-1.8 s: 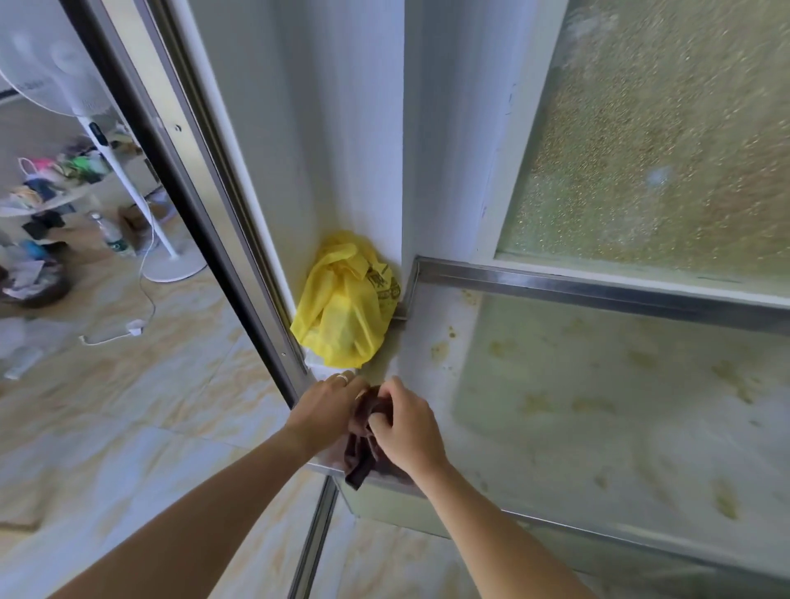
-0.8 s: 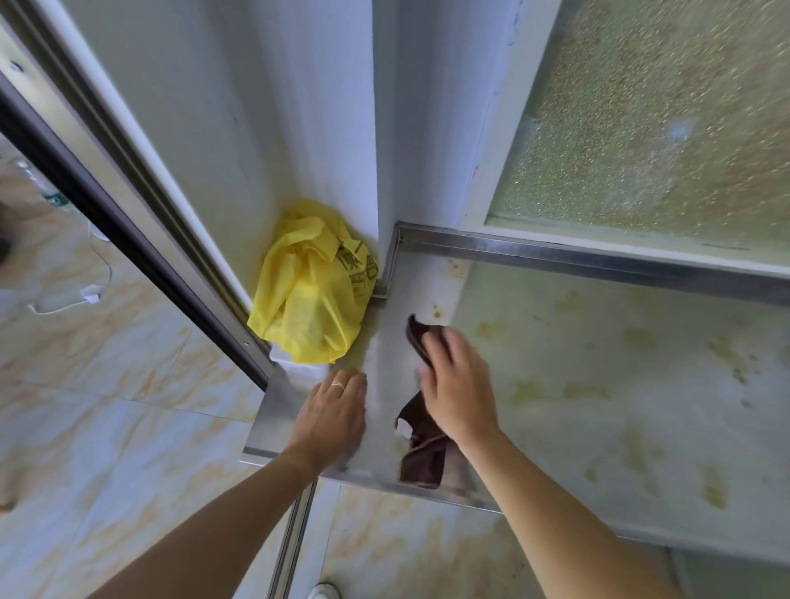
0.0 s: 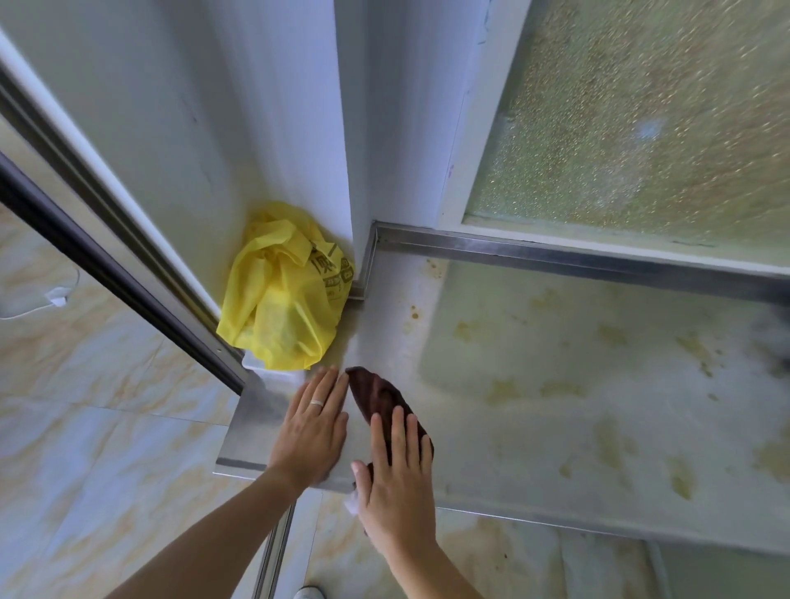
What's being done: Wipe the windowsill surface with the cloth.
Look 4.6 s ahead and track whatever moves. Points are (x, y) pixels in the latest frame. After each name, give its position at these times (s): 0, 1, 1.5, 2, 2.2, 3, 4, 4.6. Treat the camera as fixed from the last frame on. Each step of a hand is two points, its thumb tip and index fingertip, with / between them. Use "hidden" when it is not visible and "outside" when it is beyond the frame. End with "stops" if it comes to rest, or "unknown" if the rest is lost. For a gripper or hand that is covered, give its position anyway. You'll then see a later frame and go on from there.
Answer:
dark brown cloth: (389, 426) (416, 318) (440, 379) (424, 289) (431, 290) (433, 421) (551, 421) (534, 352)
left hand: (341, 411)/(341, 376) (377, 362)/(360, 322) (388, 352)/(394, 325) (392, 326)/(392, 299) (390, 325)/(391, 297) (384, 373)/(380, 344) (432, 381)/(430, 353) (474, 323)/(471, 297)
right hand: (360, 459)/(379, 419) (414, 301)/(415, 283) (434, 375)/(432, 349) (407, 282)/(407, 260) (421, 281)/(424, 257) (407, 427)/(406, 388) (556, 406)/(547, 377) (518, 352)/(512, 325)

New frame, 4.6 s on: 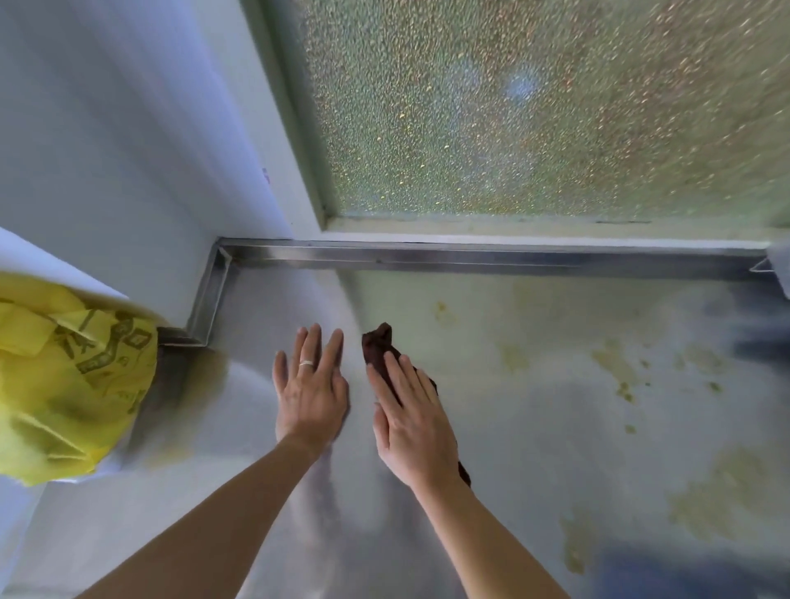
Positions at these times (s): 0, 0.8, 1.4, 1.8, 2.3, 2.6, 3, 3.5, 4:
dark brown cloth: (405, 398) (483, 343) (495, 409) (525, 346) (508, 375) (512, 490) (559, 467) (564, 535) (555, 384)
left hand: (335, 367)/(334, 330) (331, 365)/(330, 328) (431, 372)/(431, 334) (440, 377)/(433, 334) (442, 370)/(434, 331) (455, 436)/(446, 388) (473, 456)/(457, 406) (475, 447)/(467, 400) (484, 419)/(478, 374)
right hand: (385, 401)/(380, 365) (478, 348)/(481, 300) (476, 388)/(482, 350) (513, 327)/(501, 297) (499, 358)/(488, 327) (493, 478)/(482, 435) (550, 454)/(533, 413) (544, 528)/(533, 478) (544, 365)/(541, 332)

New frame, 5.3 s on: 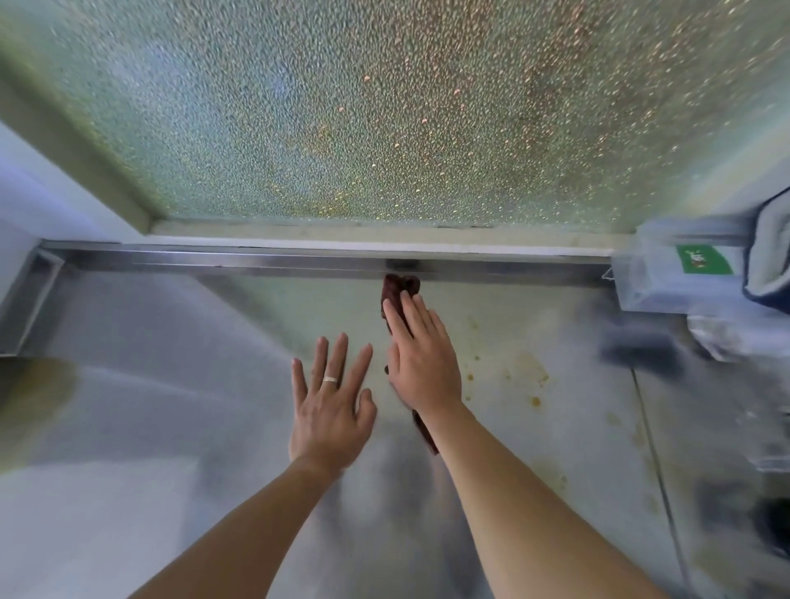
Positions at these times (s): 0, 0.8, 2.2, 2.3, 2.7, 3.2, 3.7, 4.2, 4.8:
dark brown cloth: (410, 356) (458, 454) (528, 523) (526, 553) (561, 514) (610, 416) (668, 518) outside (680, 463)
left hand: (363, 390)/(364, 345) (383, 377)/(382, 335) (448, 485)/(446, 435) (458, 494)/(455, 438) (456, 496)/(452, 439) (450, 492)/(447, 435) (469, 502)/(455, 448) (598, 560)/(602, 505) (586, 478)/(602, 434)
right hand: (399, 339)/(393, 304) (442, 440)/(436, 398) (522, 517)/(523, 474) (510, 545)/(507, 500) (558, 497)/(551, 456) (612, 398)/(622, 368) (669, 500)/(685, 464) outside (677, 443)/(701, 412)

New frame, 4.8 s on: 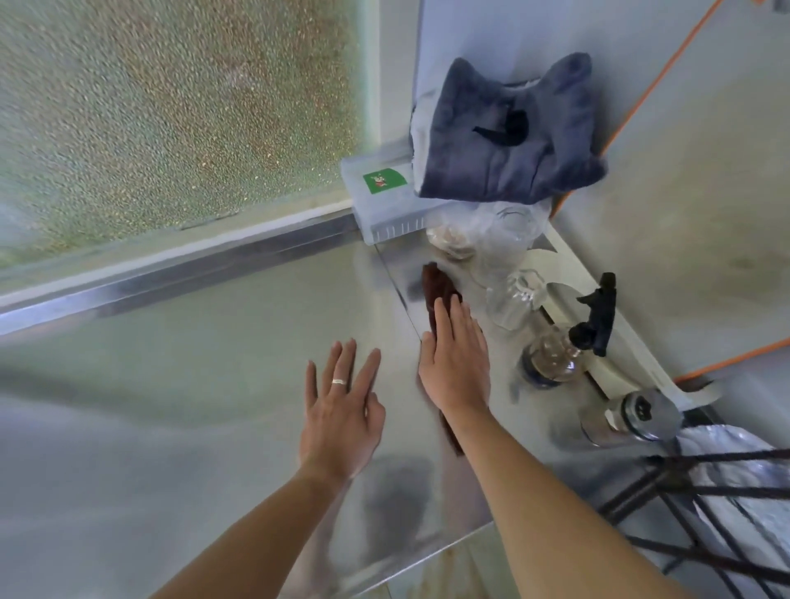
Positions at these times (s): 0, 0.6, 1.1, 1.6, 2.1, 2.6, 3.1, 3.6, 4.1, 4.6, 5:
dark brown cloth: (444, 348) (392, 324) (385, 386) (408, 338) (369, 285) (343, 305) (333, 274) (295, 287) (169, 321) (95, 348) (78, 350)
left hand: (368, 393)/(371, 350) (357, 385)/(349, 351) (315, 385)/(310, 364) (304, 350)/(301, 326) (313, 348)/(301, 321) (290, 338)/(296, 317) (244, 311)/(242, 279) (233, 315)/(239, 285) (57, 380)/(67, 342) (12, 393)/(20, 354) (10, 389)/(23, 354)
right hand: (434, 332)/(446, 301) (387, 319)/(371, 295) (442, 350)/(447, 321) (394, 331)/(425, 301) (336, 272)/(369, 245) (319, 301)/(331, 270) (305, 264)/(327, 246) (266, 279)/(278, 258) (142, 311)/(153, 292) (83, 340)/(73, 328) (53, 342)/(47, 324)

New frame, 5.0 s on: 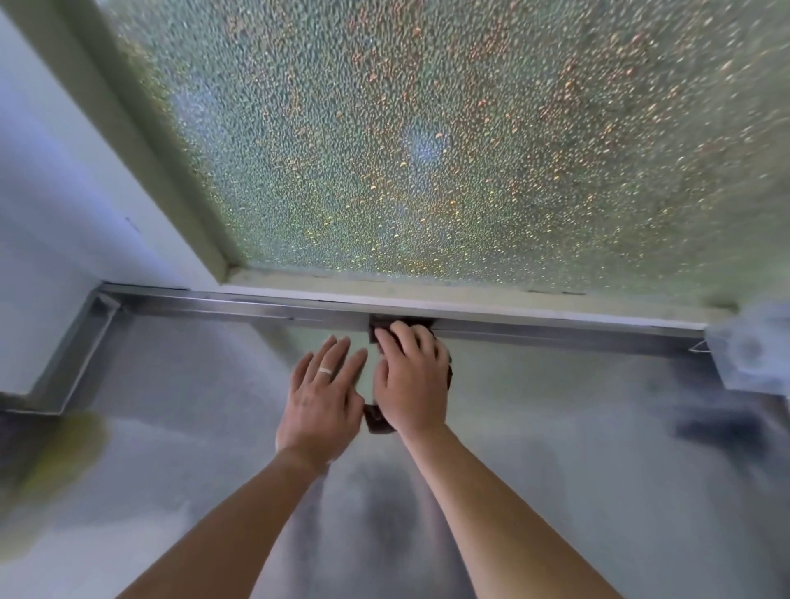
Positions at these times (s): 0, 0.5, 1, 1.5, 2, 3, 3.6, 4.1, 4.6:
dark brown cloth: (405, 374) (412, 378) (401, 381) (419, 383) (405, 379) (297, 369) (315, 370) (221, 351) (277, 491)
left hand: (350, 390)/(358, 355) (350, 393)/(358, 355) (350, 391)/(359, 354) (341, 389)/(344, 353) (295, 389)/(304, 353) (221, 381)/(227, 346) (223, 380)/(229, 347) (173, 385)/(180, 357) (236, 465)/(245, 441)
right hand: (390, 359)/(385, 336) (398, 360)/(395, 339) (391, 359)/(388, 340) (411, 368)/(404, 343) (389, 360)/(396, 338) (280, 347)/(285, 330) (306, 347)/(312, 336) (195, 346)/(186, 320) (265, 484)/(258, 464)

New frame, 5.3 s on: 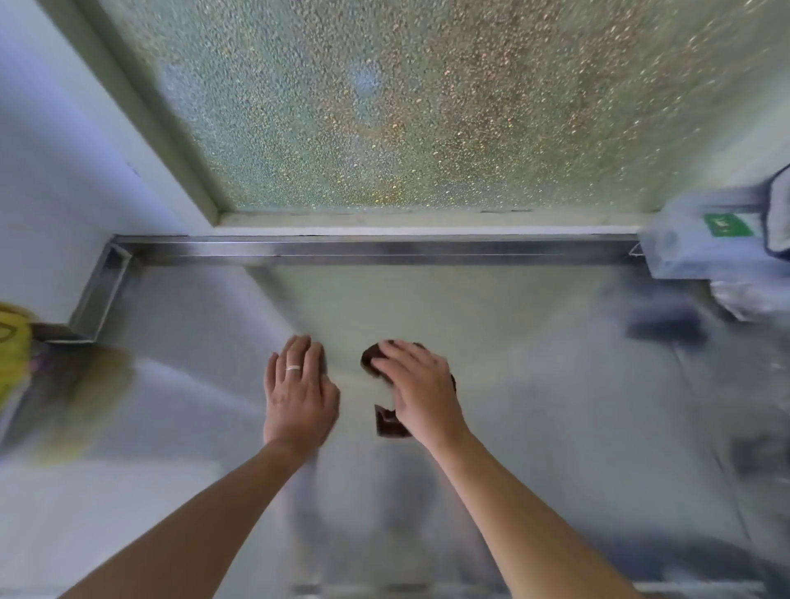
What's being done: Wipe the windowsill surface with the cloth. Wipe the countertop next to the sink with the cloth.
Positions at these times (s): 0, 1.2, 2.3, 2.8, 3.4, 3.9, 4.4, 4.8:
dark brown cloth: (405, 385) outside hidden hidden hidden hidden hidden hidden
left hand: (320, 379)/(316, 352) outside unknown
right hand: (396, 380)/(376, 367) outside unknown

